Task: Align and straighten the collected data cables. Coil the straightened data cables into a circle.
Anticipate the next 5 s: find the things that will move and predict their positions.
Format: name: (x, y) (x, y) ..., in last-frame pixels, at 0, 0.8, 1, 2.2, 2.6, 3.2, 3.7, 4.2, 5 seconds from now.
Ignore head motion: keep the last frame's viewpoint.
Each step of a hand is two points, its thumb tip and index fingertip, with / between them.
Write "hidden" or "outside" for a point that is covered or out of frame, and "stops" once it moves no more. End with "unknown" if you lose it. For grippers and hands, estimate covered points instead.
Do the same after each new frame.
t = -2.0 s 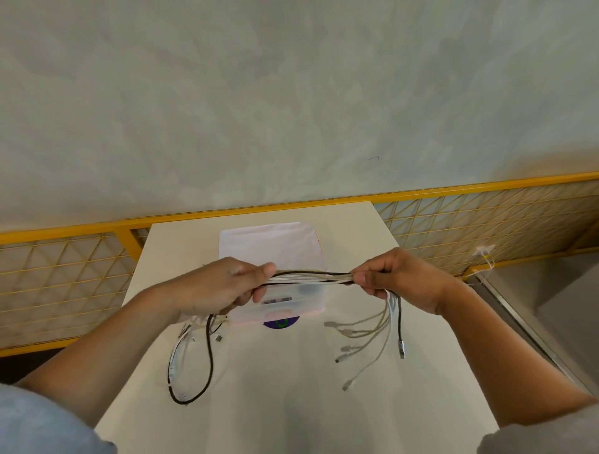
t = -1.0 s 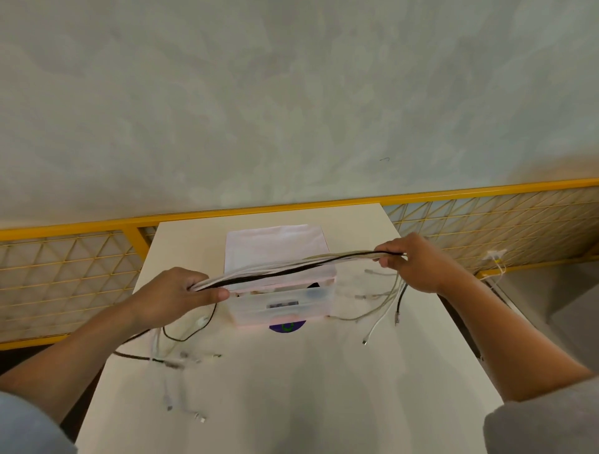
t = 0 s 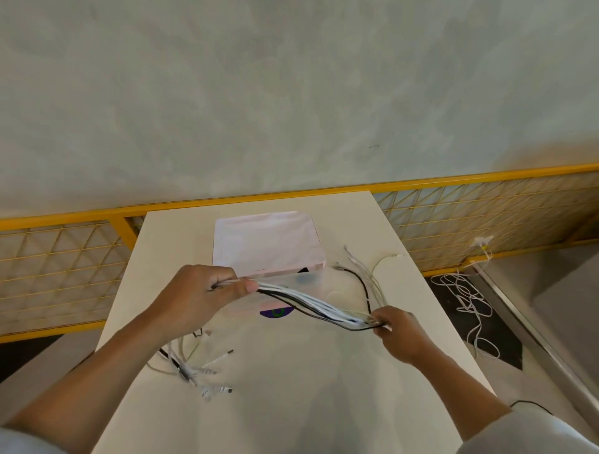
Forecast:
bundle of black and white data cables: (304, 302) (284, 288) (267, 282) (341, 296) (350, 299) (348, 299) (357, 309) (361, 333) (357, 333)
left hand: (253, 282)/(222, 300) (281, 268)/(261, 292) (280, 293)/(263, 292) (256, 243)/(245, 254) (256, 235)/(259, 252) (282, 255)/(277, 245) (251, 230)/(267, 241) (285, 248)/(294, 260) (253, 244)/(275, 257)
right hand: (379, 333)/(368, 323) (273, 298)/(277, 299) (276, 286)/(276, 291) (284, 221)/(297, 239) (285, 242)/(290, 244) (306, 222)/(298, 228) (313, 243)/(314, 257) (300, 256)/(298, 270) (294, 260)/(290, 276)

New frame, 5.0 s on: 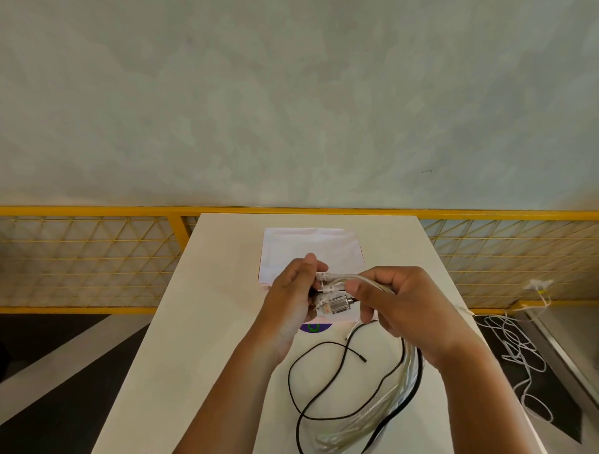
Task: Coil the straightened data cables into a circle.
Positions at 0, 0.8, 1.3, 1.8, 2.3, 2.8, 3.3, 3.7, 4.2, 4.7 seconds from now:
bundle of black and white data cables: (410, 363) (405, 360) (402, 356) (400, 357) (399, 359) (398, 357) (395, 357) stops
left hand: (310, 257)/(329, 273) (325, 251)/(341, 267) (345, 277)/(340, 261) (330, 268)/(339, 260) (332, 274)/(338, 253) (331, 282)/(347, 272) (333, 270)/(344, 266) (349, 276)/(346, 263) (338, 279)/(345, 268) (339, 274)/(345, 264)
right hand: (351, 279)/(345, 294) (355, 273)/(346, 288) (362, 269)/(347, 259) (361, 272)/(347, 262) (354, 275)/(350, 253) (361, 277)/(345, 269) (352, 273)/(353, 265) (359, 267)/(347, 259) (359, 267)/(341, 260) (353, 264)/(343, 250)

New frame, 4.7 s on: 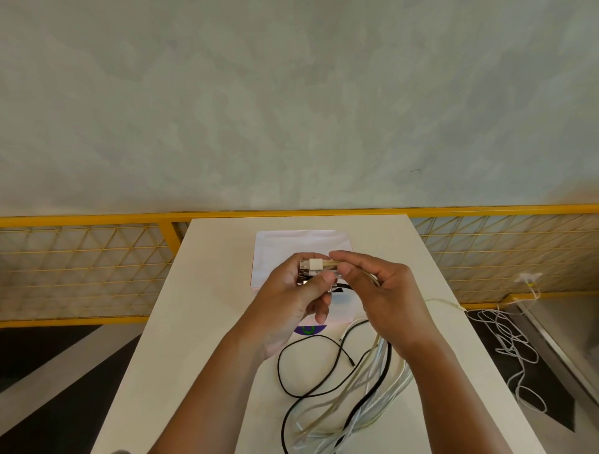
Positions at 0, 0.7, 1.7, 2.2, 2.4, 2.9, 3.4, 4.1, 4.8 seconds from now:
bundle of black and white data cables: (383, 356) (378, 342) (384, 338) (384, 332) (384, 331) (388, 328) (384, 330) (405, 316) (428, 316)
left hand: (329, 275)/(335, 266) (322, 228)/(328, 250) (318, 226)/(328, 262) (316, 228)/(322, 254) (316, 230)/(326, 253) (319, 233)/(322, 255) (365, 203)/(356, 261) (357, 221)/(339, 278) (341, 235)/(312, 270)
right hand: (343, 265)/(332, 252) (340, 249)/(326, 236) (333, 255)/(313, 248) (337, 248)/(322, 240) (336, 250)/(321, 242) (344, 247)/(340, 275) (323, 264)/(326, 291) (343, 248)/(349, 274) (354, 251)/(353, 262)

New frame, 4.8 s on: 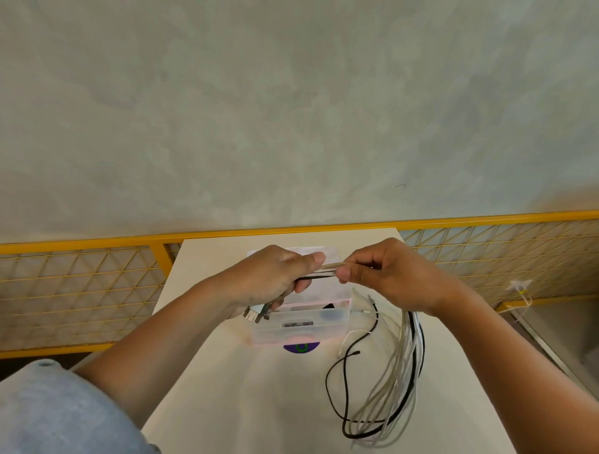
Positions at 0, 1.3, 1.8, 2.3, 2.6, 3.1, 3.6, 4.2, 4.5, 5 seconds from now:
bundle of black and white data cables: (409, 330) (397, 322) (315, 266) (307, 291) (303, 292) (300, 294) (294, 298) (317, 275) (318, 279) (328, 276)
left hand: (324, 254)/(298, 289) (306, 219)/(323, 241) (293, 194)/(308, 195) (310, 235)/(316, 231) (302, 239)/(313, 248) (289, 232)/(296, 234) (284, 237)/(292, 241) (308, 251)/(313, 269) (319, 249)/(331, 291) (330, 262)/(325, 288)
right hand: (337, 269)/(337, 280) (353, 236)/(345, 255) (315, 280)/(314, 300) (301, 311)/(325, 326) (305, 310)/(332, 325) (300, 312)/(322, 323) (305, 316)/(328, 331) (338, 263)/(363, 279) (339, 260)/(356, 274) (322, 288)/(315, 265)

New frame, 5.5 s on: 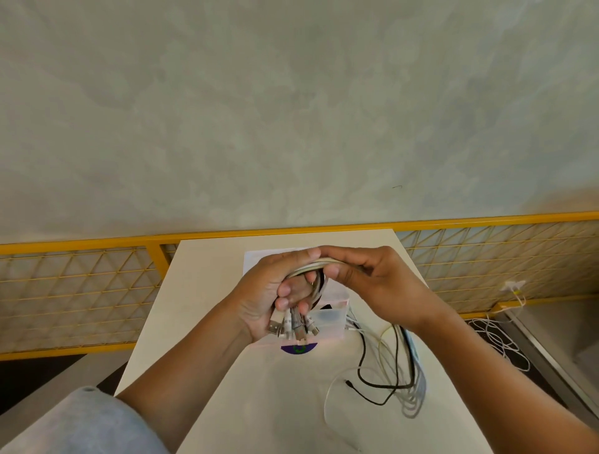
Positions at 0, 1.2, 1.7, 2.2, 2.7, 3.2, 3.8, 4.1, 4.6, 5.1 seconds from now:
bundle of black and white data cables: (316, 276) (319, 287) (322, 296) (325, 296) (314, 290) (321, 261) (320, 252) (320, 249) (324, 243) (326, 254)
left hand: (319, 252)/(315, 277) (309, 229)/(314, 260) (323, 233)/(317, 288) (329, 233)/(323, 284) (319, 233)/(310, 273) (297, 194)/(283, 234) (278, 188)/(279, 227) (272, 182)/(275, 221) (271, 194)/(303, 223) (313, 198)/(315, 231)
right hand: (332, 266)/(316, 247) (328, 259)/(315, 269) (324, 267)/(308, 267) (327, 263)/(314, 266) (328, 255)/(324, 270) (347, 232)/(327, 243) (327, 294)/(318, 234) (318, 295)/(317, 231) (308, 247)/(317, 245) (322, 262)/(324, 270)

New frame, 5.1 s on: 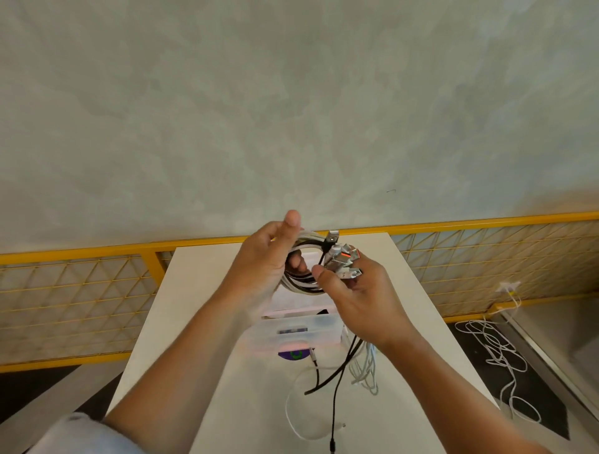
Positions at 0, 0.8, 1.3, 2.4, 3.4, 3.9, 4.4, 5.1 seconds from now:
bundle of black and white data cables: (320, 260) (308, 272) (310, 271) (293, 273) (290, 254) (298, 278) (301, 286) (290, 268)
left hand: (305, 205)/(309, 237) (352, 284)/(331, 277) (324, 240)/(305, 263) (304, 236)/(280, 262) (278, 222)/(284, 228) (261, 214)/(301, 251) (315, 226)/(317, 274) (281, 219)/(286, 256)
right hand: (316, 268)/(319, 276) (305, 285)/(300, 283) (308, 272)/(309, 272) (336, 238)/(326, 268) (302, 261)/(287, 235) (316, 267)/(286, 243) (305, 274)/(296, 259) (308, 255)/(326, 279)

